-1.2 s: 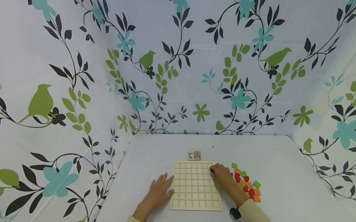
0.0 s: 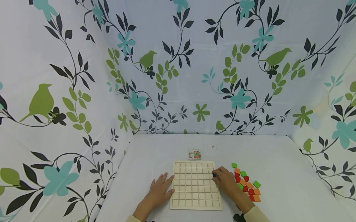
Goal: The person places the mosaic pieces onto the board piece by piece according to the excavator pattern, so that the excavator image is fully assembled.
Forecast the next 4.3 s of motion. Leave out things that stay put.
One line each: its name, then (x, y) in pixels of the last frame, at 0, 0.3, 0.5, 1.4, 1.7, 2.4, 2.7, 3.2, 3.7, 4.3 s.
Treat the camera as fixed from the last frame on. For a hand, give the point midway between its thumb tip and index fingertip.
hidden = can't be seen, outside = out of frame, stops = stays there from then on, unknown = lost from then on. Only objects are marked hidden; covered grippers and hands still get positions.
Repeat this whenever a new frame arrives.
green square mosaic piece: (234, 165) (234, 165) (234, 165) (234, 165) (234, 165) (235, 164) (230, 163) (224, 165) (226, 171) (216, 181)
right hand: (208, 175) (208, 175) (208, 175) (208, 175) (208, 175) (229, 164) (226, 163) (220, 165) (222, 170) (212, 181)

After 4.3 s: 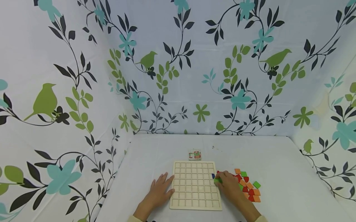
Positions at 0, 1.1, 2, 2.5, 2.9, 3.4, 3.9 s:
red quarter-circle mosaic piece: (218, 172) (218, 172) (220, 170) (222, 169) (225, 169) (222, 167) (221, 172)
right hand: (212, 181) (208, 184) (215, 171) (217, 170) (222, 169) (217, 168) (217, 173)

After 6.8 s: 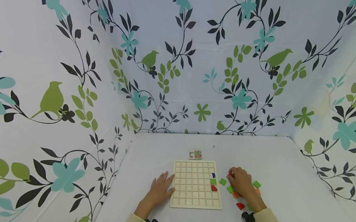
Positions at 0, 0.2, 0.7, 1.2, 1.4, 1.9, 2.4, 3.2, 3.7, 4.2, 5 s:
red quarter-circle mosaic piece: (230, 175) (230, 174) (229, 175) (230, 171) (234, 174) (231, 173) (228, 175) (219, 191) (216, 195) stops
right hand: (226, 175) (225, 176) (225, 176) (224, 172) (227, 173) (225, 174) (223, 176) (213, 192) (211, 198) stops

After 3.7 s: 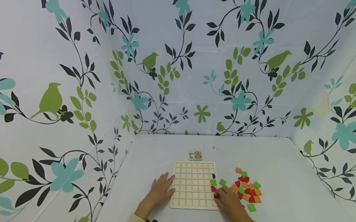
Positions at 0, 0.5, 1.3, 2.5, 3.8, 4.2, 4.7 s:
orange square mosaic piece: (239, 170) (239, 170) (239, 170) (232, 164) (207, 168) stops
right hand: (211, 199) (210, 198) (210, 197) (230, 164) (202, 167) (201, 170) (202, 172)

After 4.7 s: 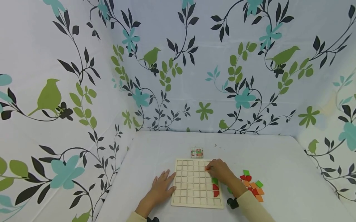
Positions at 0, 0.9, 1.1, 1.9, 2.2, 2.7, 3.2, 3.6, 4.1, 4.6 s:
red quarter-circle mosaic piece: (243, 178) (243, 177) (244, 176) (233, 170) (232, 168) (234, 172) stops
right hand: (204, 170) (240, 178) (240, 177) (229, 171) (229, 169) (231, 170) (211, 165) (203, 168) stops

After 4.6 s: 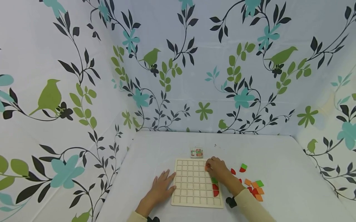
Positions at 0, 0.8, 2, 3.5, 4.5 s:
red quarter-circle mosaic piece: (233, 171) (233, 171) (232, 170) (216, 161) (207, 167)
right hand: (203, 168) (203, 172) (225, 169) (211, 163) (202, 169)

